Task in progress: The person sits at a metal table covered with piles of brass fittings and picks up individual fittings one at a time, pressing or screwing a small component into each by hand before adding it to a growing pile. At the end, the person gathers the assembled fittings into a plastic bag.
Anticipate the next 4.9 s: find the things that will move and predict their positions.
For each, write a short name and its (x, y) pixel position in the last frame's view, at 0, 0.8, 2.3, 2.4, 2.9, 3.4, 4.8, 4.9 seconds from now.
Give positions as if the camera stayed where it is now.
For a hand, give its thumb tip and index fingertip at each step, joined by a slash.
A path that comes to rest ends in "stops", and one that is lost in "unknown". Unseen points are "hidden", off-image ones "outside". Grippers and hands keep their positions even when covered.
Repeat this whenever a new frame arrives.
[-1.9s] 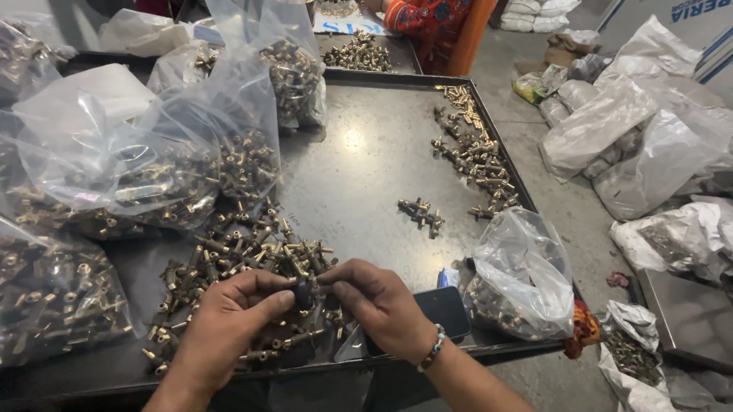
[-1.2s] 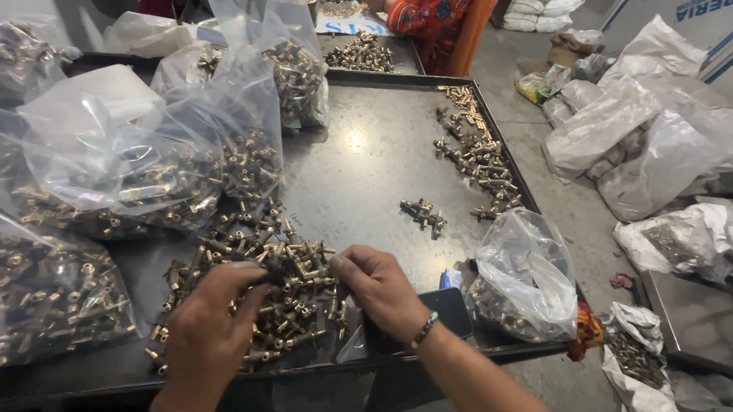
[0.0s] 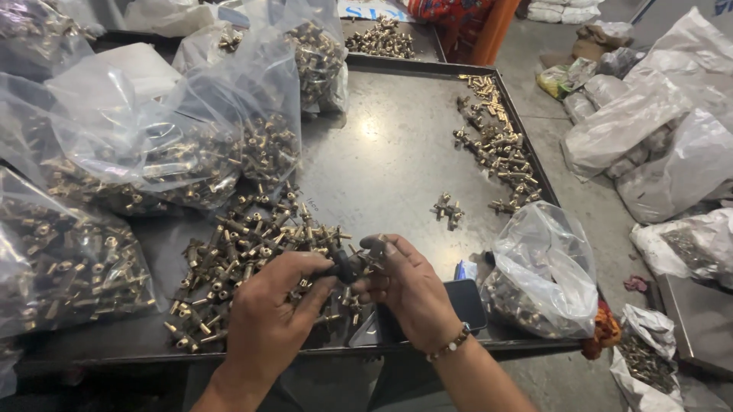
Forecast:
black ring gauge: (345, 267) (345, 263) (279, 256) (285, 270) (312, 264) (335, 266) (275, 269) (279, 270)
brass fitting: hidden hidden hidden (444, 191) (382, 219) (356, 266) hidden hidden
left hand: (330, 282)/(323, 263) (332, 280)/(328, 260) (267, 273)/(258, 257) (276, 282)/(266, 265) (298, 280)/(292, 263) (323, 283)/(320, 264) (267, 284)/(257, 271) (271, 283)/(262, 272)
right hand: (388, 249)/(370, 244) (389, 255)/(382, 248) (387, 214)/(397, 185) (420, 192)/(439, 187) (394, 210)/(391, 214) (375, 266)/(364, 260) (438, 207)/(458, 192) (441, 210)/(466, 200)

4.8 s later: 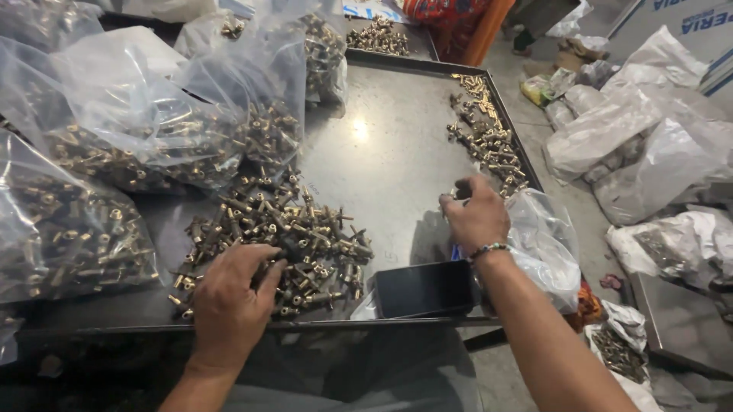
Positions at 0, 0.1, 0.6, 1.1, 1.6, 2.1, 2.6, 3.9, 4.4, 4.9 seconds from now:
black ring gauge: (289, 251) (294, 251) (307, 253) (318, 257) (319, 261) (310, 283) (296, 263) hidden hidden hidden
brass fitting: (455, 195) (455, 197) (402, 222) (338, 259) (335, 264) (333, 288) (361, 258) hidden hidden hidden
handful of brass fittings: (488, 144) (488, 144) (488, 144) (488, 144) (488, 144) (488, 144) (488, 144) (488, 144) (461, 175) (447, 175)
left hand: (280, 264)/(272, 251) (285, 264)/(277, 252) (296, 266)/(291, 253) (307, 271)/(304, 254) (307, 277)/(305, 258) (293, 286)/(297, 279) (283, 282)/(277, 264) unknown
right hand: (443, 199)/(462, 186) (444, 203)/(468, 194) (426, 226)/(411, 219) (350, 255)/(343, 256) (348, 266)/(342, 259) (328, 292)/(325, 278) (360, 256)/(353, 272) (358, 276)/(357, 237) (441, 190)/(466, 161) (423, 186)/(431, 169)

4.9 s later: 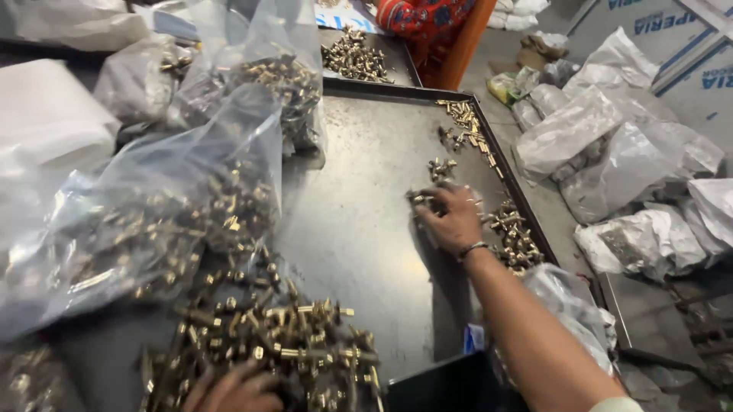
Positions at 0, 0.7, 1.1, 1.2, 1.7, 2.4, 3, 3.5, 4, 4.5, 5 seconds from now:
black ring gauge: hidden (309, 288) (307, 284) (304, 282) (309, 280) (305, 282) (301, 282) (302, 279) (333, 256) (334, 264) (316, 271)
handful of brass fittings: (441, 201) (424, 211) (425, 209) (427, 207) (428, 207) (440, 211) stops
brass fitting: hidden hidden hidden hidden hidden (391, 199) (382, 240) (372, 254) (348, 255) (349, 258) (330, 265)
left hand: (266, 397)/(269, 386) (298, 304)/(296, 287) (297, 302)/(295, 282) (298, 301)/(295, 281) (299, 299)/(298, 280) (295, 298)/(293, 282) (293, 299)/(290, 279) (290, 289)/(284, 274) (319, 266)/(317, 250) (318, 271)/(316, 255) (301, 285)/(301, 273)
right hand: (419, 210)/(427, 193) (405, 226)/(414, 186) (403, 224)/(414, 186) (403, 225)/(415, 186) (402, 224)/(412, 188) (391, 206)/(401, 201) (384, 251)/(387, 235) (380, 263)/(379, 250) (364, 251)/(354, 251) (355, 256)/(348, 257) (339, 271)/(334, 270)

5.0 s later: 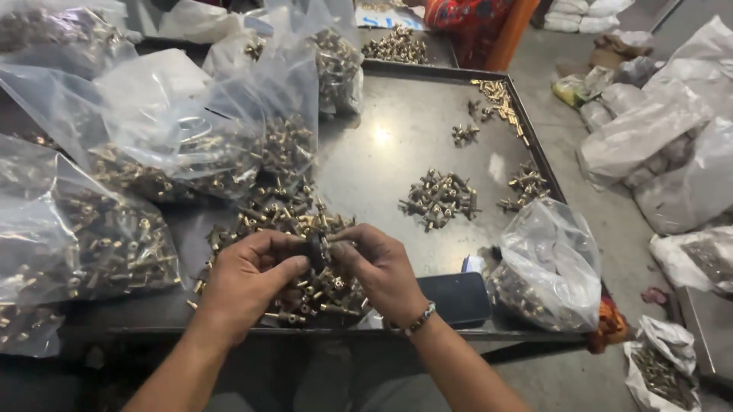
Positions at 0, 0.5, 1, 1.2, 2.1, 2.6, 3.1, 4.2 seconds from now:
black ring gauge: (316, 252) (329, 260) (323, 262) (325, 262) (336, 252) (306, 249) (332, 240) (342, 259)
brass fitting: (330, 246) (344, 257) (340, 260) (341, 260) (351, 246) hidden hidden hidden
brass fitting: hidden hidden hidden hidden hidden hidden (377, 234) (358, 254)
left hand: (301, 264)/(302, 253) (312, 275)/(313, 256) (308, 275)/(308, 256) (307, 274)/(309, 255) (317, 264)/(318, 246) (295, 259)/(289, 243) (321, 254)/(316, 237) (326, 273)/(325, 256)
right hand: (338, 252)/(334, 251) (354, 255)/(349, 263) (348, 262)/(344, 264) (348, 263)/(345, 262) (362, 240)/(356, 244) (415, 207)/(421, 197) (387, 237)/(382, 228) (359, 247)/(360, 272)

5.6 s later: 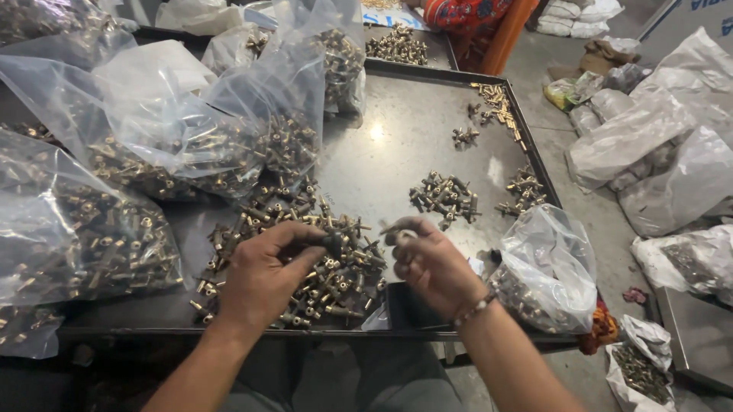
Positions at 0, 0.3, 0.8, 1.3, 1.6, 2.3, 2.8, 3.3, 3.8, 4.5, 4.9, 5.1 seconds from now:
black ring gauge: (333, 244) (356, 246) (356, 260) (361, 265) (312, 237) (329, 259) (357, 252) (358, 257) (355, 264) (353, 269) (320, 241) (299, 246)
brass fitting: (396, 232) (373, 248) (368, 259) (374, 260) (352, 231) hidden hidden hidden hidden hidden hidden hidden
brass fitting: hidden hidden hidden hidden hidden (438, 214) (381, 254) (375, 258) (372, 263) (367, 266) (393, 243) hidden
left hand: (322, 252)/(321, 237) (339, 255)/(338, 237) (342, 267)/(343, 251) (346, 277)/(347, 261) (302, 253)/(297, 236) (318, 267)/(316, 249) (344, 264)/(345, 245) (344, 269)/(345, 251) (340, 269)/(344, 256) (340, 275)/(344, 263) (306, 254)/(306, 237) (289, 260)/(285, 243)
right hand: (402, 237)/(399, 228) (389, 245)/(374, 251) (380, 259)/(368, 259) (378, 253)/(372, 276) (367, 238)/(371, 226) (430, 220)/(436, 213) (406, 250)/(387, 251) (391, 261)/(377, 255) (386, 264)/(373, 274) (374, 265)/(368, 272) (392, 234)/(386, 249) (395, 197)/(405, 172)

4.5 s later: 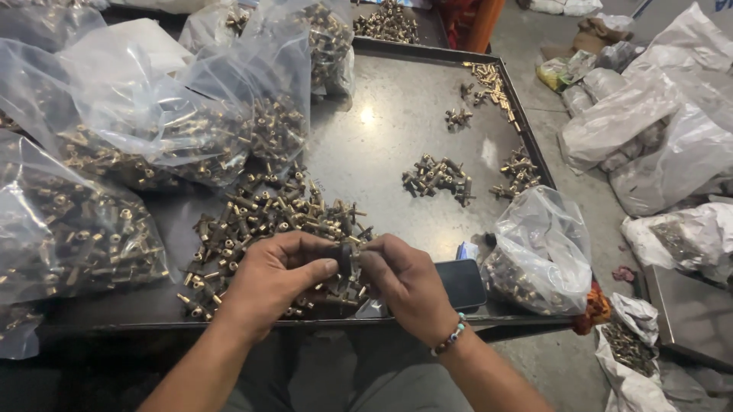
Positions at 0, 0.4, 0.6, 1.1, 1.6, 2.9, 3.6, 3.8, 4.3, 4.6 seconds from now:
black ring gauge: (345, 260) (309, 232) (287, 237) (389, 253) (365, 240) (361, 265) (287, 252) (297, 256) (338, 243) (350, 242)
brass fitting: (359, 256) (386, 231) hidden hidden hidden hidden hidden hidden hidden hidden
brass fitting: hidden hidden hidden (408, 182) (435, 202) (379, 265) hidden hidden hidden hidden
brass fitting: hidden hidden hidden hidden hidden hidden hidden (437, 176) (377, 227) (368, 241)
left hand: (331, 266)/(335, 254) (295, 246)/(293, 229) (276, 253)/(271, 235) (376, 256)/(376, 250) (355, 245)/(353, 240) (348, 267)/(353, 259) (275, 261)/(267, 246) (286, 267)/(279, 253) (326, 256)/(324, 239) (338, 254)/(335, 237)
right hand: (366, 255)/(360, 262) (384, 223)/(378, 238) (386, 184)/(396, 157) (401, 185)/(412, 182) (444, 199)/(441, 200) (392, 275)/(390, 260) (410, 182)/(424, 167) (427, 180)/(443, 172) (389, 216)/(384, 226) (383, 229)/(375, 242)

